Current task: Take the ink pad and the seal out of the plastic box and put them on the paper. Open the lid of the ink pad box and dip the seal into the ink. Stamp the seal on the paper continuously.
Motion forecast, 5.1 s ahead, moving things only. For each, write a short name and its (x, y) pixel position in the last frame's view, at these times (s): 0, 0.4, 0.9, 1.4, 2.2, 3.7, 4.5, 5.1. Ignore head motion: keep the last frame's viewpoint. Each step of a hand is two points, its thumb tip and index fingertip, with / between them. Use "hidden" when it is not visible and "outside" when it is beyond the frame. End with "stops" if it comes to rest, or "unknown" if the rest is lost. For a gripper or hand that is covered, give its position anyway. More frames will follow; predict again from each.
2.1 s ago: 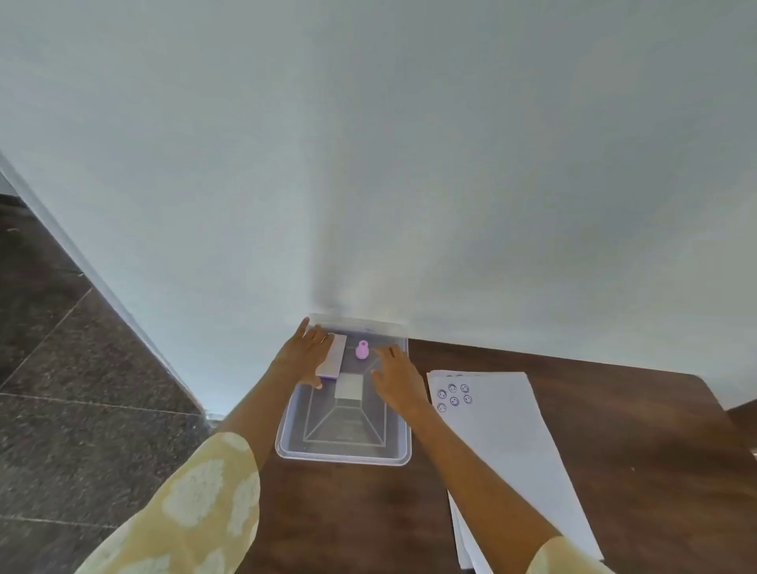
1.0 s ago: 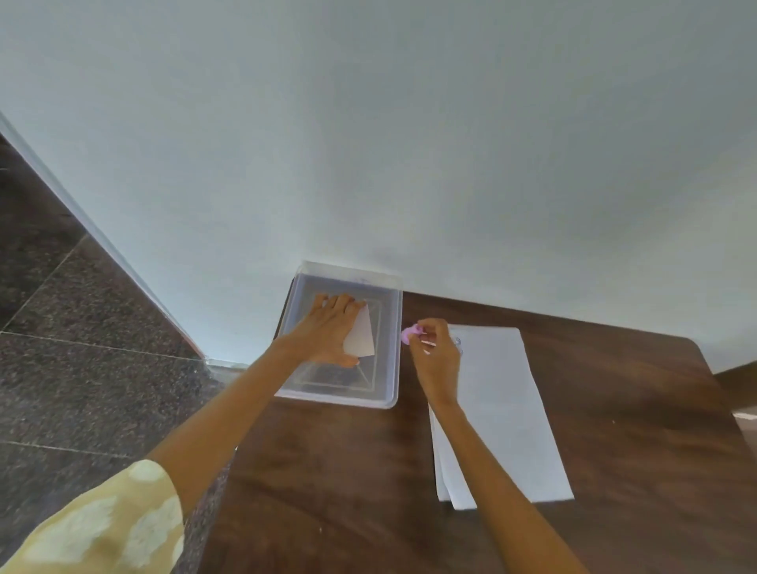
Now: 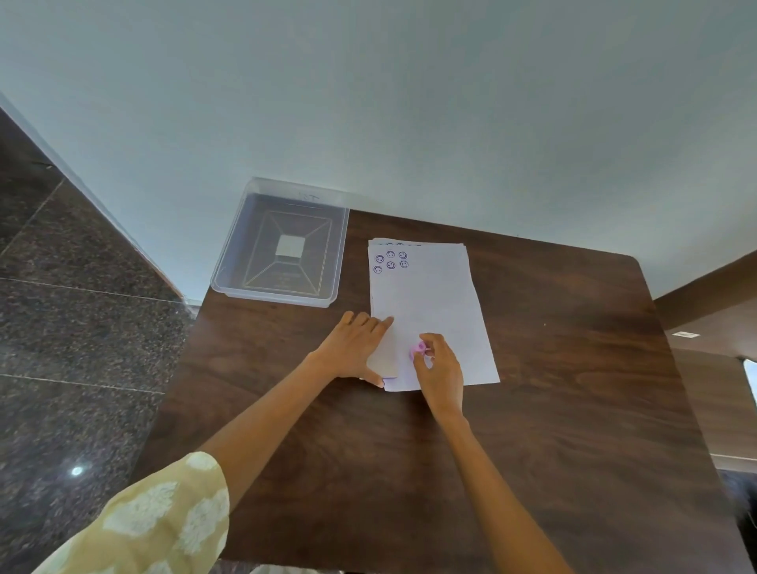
purple ink pad: (388, 378) (385, 379) (386, 378) (366, 351) stops
white ink pad lid: (384, 353) (382, 354) (383, 352) (332, 350) (321, 350) (315, 345) stops
small pink seal stamp: (419, 350) (417, 353) (422, 348) (422, 348) (419, 345) (377, 328) (362, 332) (427, 283)
round pink seal cap: (414, 354) hidden hidden hidden hidden (269, 334) stops
left hand: (387, 381)/(388, 315) (383, 377)/(387, 316) (387, 377)/(388, 313) (344, 376)/(324, 311) (347, 352)/(332, 314) (280, 344)/(265, 320) (345, 337)/(341, 308) (391, 296)/(389, 266)
right hand: (416, 346)/(422, 337) (415, 357)/(417, 341) (395, 363)/(410, 348) (401, 362)/(400, 354) (405, 345)/(414, 335) (372, 326)/(379, 319) (359, 328)/(365, 324) (429, 279)/(432, 281)

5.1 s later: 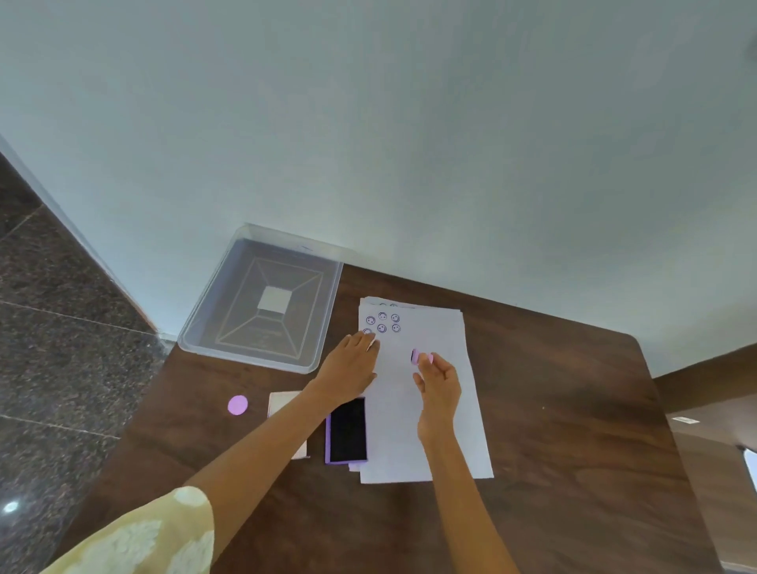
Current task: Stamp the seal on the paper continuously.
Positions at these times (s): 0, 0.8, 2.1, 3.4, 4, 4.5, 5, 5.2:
small pink seal stamp: (420, 357) (411, 314) (410, 348) (425, 392) (353, 433) (347, 433) (427, 316) (423, 313)
left hand: (379, 367)/(379, 333) (372, 376)/(375, 341) (371, 374)/(373, 342) (373, 377)/(377, 343) (327, 400)/(338, 375) (362, 379)/(363, 346) (359, 373)/(364, 346) (360, 365)/(367, 343)
right hand: (423, 355)/(425, 356) (404, 316)/(412, 314) (399, 340)/(414, 346) (433, 388)/(424, 391) (349, 426)/(359, 424) (336, 441)/(347, 434) (421, 319)/(427, 315) (421, 316)/(424, 308)

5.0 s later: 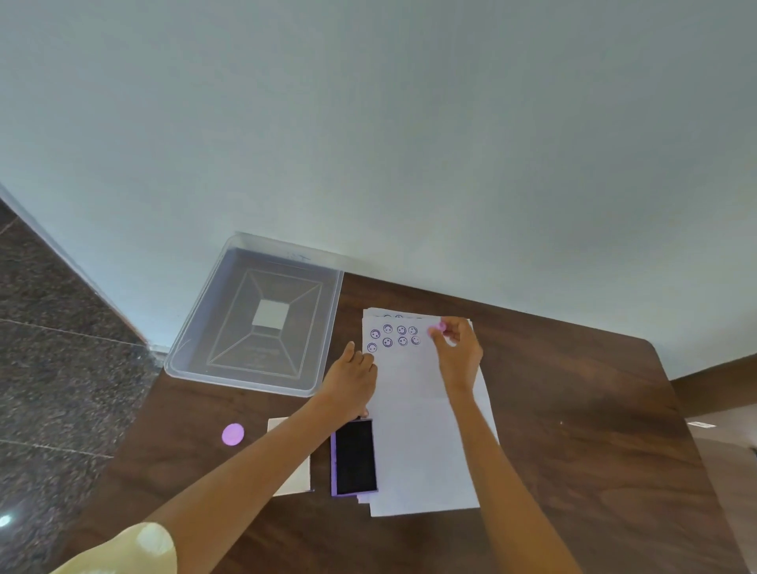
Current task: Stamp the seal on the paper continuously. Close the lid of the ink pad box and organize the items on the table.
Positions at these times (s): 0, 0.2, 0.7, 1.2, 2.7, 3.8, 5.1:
white ink pad lid: (291, 464) (291, 464) (291, 464) (291, 464) (291, 464) (291, 464) (363, 462)
small pink seal stamp: (438, 328) (432, 323) (429, 330) (472, 333) (314, 451) (369, 450) hidden
round pink seal cap: (233, 434) (233, 434) (233, 434) (233, 434) (266, 441) (356, 452) hidden
left hand: (365, 390)/(369, 360) (366, 382)/(373, 357) (367, 384)/(374, 358) (366, 384)/(375, 357) (267, 452)/(263, 427) (358, 460)/(350, 424) (349, 515)/(323, 413)
right hand: (432, 330)/(437, 326) (430, 326)/(433, 318) (420, 328)/(432, 330) (462, 322)/(472, 337) (305, 448)/(320, 444) (366, 446)/(380, 442) (353, 518)/(359, 423)

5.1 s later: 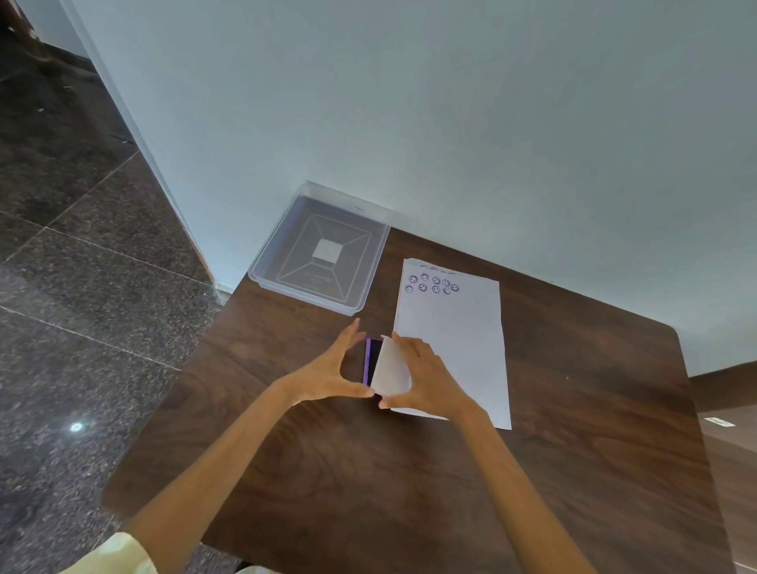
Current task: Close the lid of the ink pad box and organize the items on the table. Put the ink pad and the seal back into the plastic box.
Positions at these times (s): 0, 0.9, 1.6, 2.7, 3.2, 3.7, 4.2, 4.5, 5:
purple ink pad: (373, 362) (368, 365) (368, 365) hidden (382, 393) hidden hidden hidden (298, 203)
white ink pad lid: (389, 368) (382, 363) (382, 363) (393, 368) (385, 366) (342, 270) (321, 230) (318, 230) (314, 209)
small pink seal stamp: hidden hidden (453, 382) (453, 382) (450, 378) (387, 274) (347, 232) (349, 227) (343, 216)
round pink seal cap: hidden hidden hidden hidden hidden (382, 279) (343, 238) (345, 234) (341, 222)
left hand: (375, 394)/(364, 323) (367, 383)/(369, 334) (369, 383)/(371, 334) (400, 394)/(399, 326) (381, 386)/(394, 328) (336, 296)/(352, 238) (311, 247)/(328, 205) (315, 246)/(323, 210) (322, 234)/(317, 208)
right hand: (378, 399)/(391, 334) (379, 392)/(379, 330) (382, 392)/(379, 331) (442, 373)/(457, 347) (441, 375)/(452, 362) (383, 269)/(396, 264) (343, 224)/(354, 219) (346, 219)/(354, 214) (341, 207)/(345, 205)

